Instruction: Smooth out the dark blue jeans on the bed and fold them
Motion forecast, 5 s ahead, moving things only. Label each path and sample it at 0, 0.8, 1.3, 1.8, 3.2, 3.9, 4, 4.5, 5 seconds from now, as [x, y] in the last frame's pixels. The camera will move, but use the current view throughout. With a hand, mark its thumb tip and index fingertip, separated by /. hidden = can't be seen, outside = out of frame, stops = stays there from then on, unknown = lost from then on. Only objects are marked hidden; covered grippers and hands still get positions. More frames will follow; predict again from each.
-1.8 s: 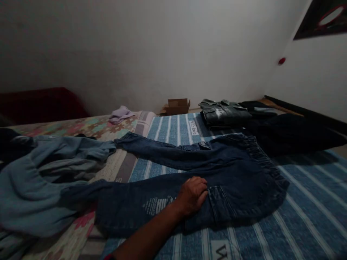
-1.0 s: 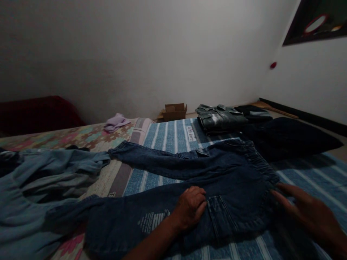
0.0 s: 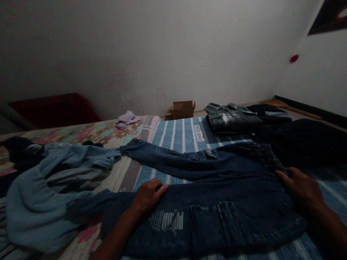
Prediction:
dark blue cargo jeans: [210, 181] [210, 183] [208, 182] [213, 179] [212, 177] [203, 170] [204, 169] [204, 167] [203, 171]
left hand: [167, 184]/[162, 191] [169, 167]/[165, 173] [171, 158]/[174, 152] [166, 140]/[167, 139] [191, 184]/[190, 183] [188, 170]/[189, 172] [198, 175]/[199, 176] [226, 190]/[226, 178] [233, 195]/[229, 179]
right hand: [279, 168]/[283, 172] [230, 154]/[229, 152] [224, 149]/[226, 151] [228, 138]/[229, 139] [220, 170]/[218, 168] [258, 160]/[261, 159] [266, 163]/[270, 163] [268, 166]/[276, 173] [279, 169]/[285, 176]

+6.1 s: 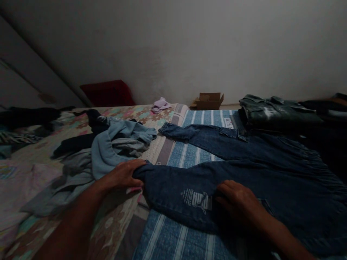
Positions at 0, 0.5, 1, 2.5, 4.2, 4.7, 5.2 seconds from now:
left hand: [140, 179]/[145, 169] [135, 158]/[134, 158] [147, 162]/[151, 159] [168, 209]/[167, 208] [118, 180]/[112, 177] unknown
right hand: [221, 198]/[219, 199] [216, 199]/[215, 201] [216, 197]/[214, 200] [193, 163]/[192, 164] [185, 240]/[182, 225] [185, 227]/[184, 223] [199, 203]/[202, 203]

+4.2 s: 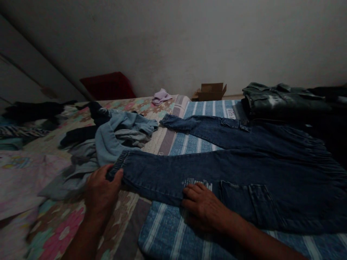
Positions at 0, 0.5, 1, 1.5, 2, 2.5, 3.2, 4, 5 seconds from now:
dark blue cargo jeans: [230, 154] [228, 153] [230, 150] [226, 151] [222, 151] [222, 149] [227, 148] [232, 147] [234, 147]
right hand: [186, 220]/[183, 208] [186, 210]/[185, 206] [199, 188]/[202, 188] [217, 147]/[215, 148] [215, 148]/[214, 150] [217, 144]/[215, 145] [228, 139]/[228, 141] [243, 125]/[241, 121] [244, 118]/[246, 115]

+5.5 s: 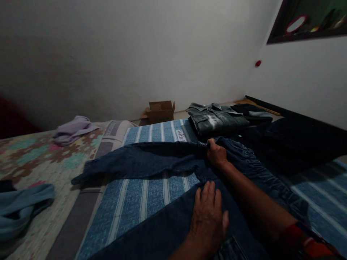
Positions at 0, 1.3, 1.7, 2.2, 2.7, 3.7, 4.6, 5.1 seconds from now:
left hand: [227, 211]/[221, 192] [230, 211]/[217, 186] [230, 210]/[217, 187] [233, 210]/[216, 186] [234, 212]/[217, 188] [237, 213]/[218, 187] [241, 198]/[220, 177] [238, 196]/[224, 177]
right hand: [209, 146]/[208, 143] [198, 158]/[196, 157] [201, 155]/[199, 155] [194, 160]/[195, 162] [215, 169]/[214, 161] [218, 168]/[217, 160] [220, 167]/[217, 161] [225, 166]/[222, 163]

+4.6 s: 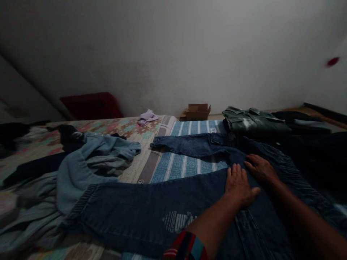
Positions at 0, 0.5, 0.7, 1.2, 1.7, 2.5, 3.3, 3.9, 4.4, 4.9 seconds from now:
right hand: [246, 162]/[244, 158] [251, 162]/[249, 160] [261, 166]/[259, 163] [272, 164]/[270, 160] [279, 164]/[282, 161] [280, 164]/[288, 164] [282, 162]/[288, 162] [291, 163]/[292, 163] [259, 180]/[260, 174] [259, 178]/[263, 170]

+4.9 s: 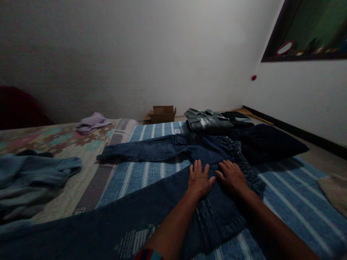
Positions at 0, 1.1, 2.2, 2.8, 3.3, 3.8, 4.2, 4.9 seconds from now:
left hand: [215, 177]/[208, 165] [212, 188]/[202, 171] [210, 189]/[201, 176] [221, 217]/[209, 193] [224, 226]/[212, 198] [225, 227]/[213, 201] [226, 245]/[214, 206] [214, 228]/[205, 200]

